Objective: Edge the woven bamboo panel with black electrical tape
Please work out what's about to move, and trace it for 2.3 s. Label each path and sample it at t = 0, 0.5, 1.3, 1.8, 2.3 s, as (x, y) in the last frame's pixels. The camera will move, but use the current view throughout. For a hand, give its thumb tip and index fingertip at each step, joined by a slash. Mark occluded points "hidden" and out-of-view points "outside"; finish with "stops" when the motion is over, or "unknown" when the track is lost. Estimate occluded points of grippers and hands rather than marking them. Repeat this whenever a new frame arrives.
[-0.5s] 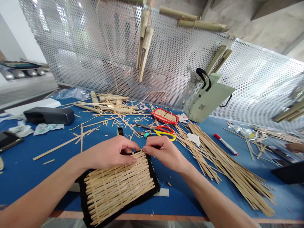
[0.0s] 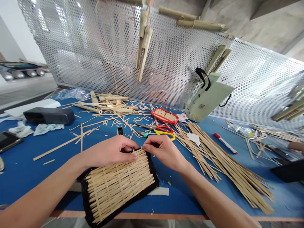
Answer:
woven bamboo panel with black edging: (120, 185) (134, 172) (135, 175) stops
roll of black electrical tape: (120, 132) (120, 132) (137, 148) (137, 148) (135, 145)
left hand: (141, 158)/(134, 160) (117, 128)/(116, 124) (134, 157)/(138, 138) (138, 158)/(140, 138) (134, 155)/(139, 138)
right hand: (142, 146)/(146, 153) (150, 143)/(153, 149) (141, 162)/(145, 147) (148, 150)/(145, 151) (149, 139)/(148, 143)

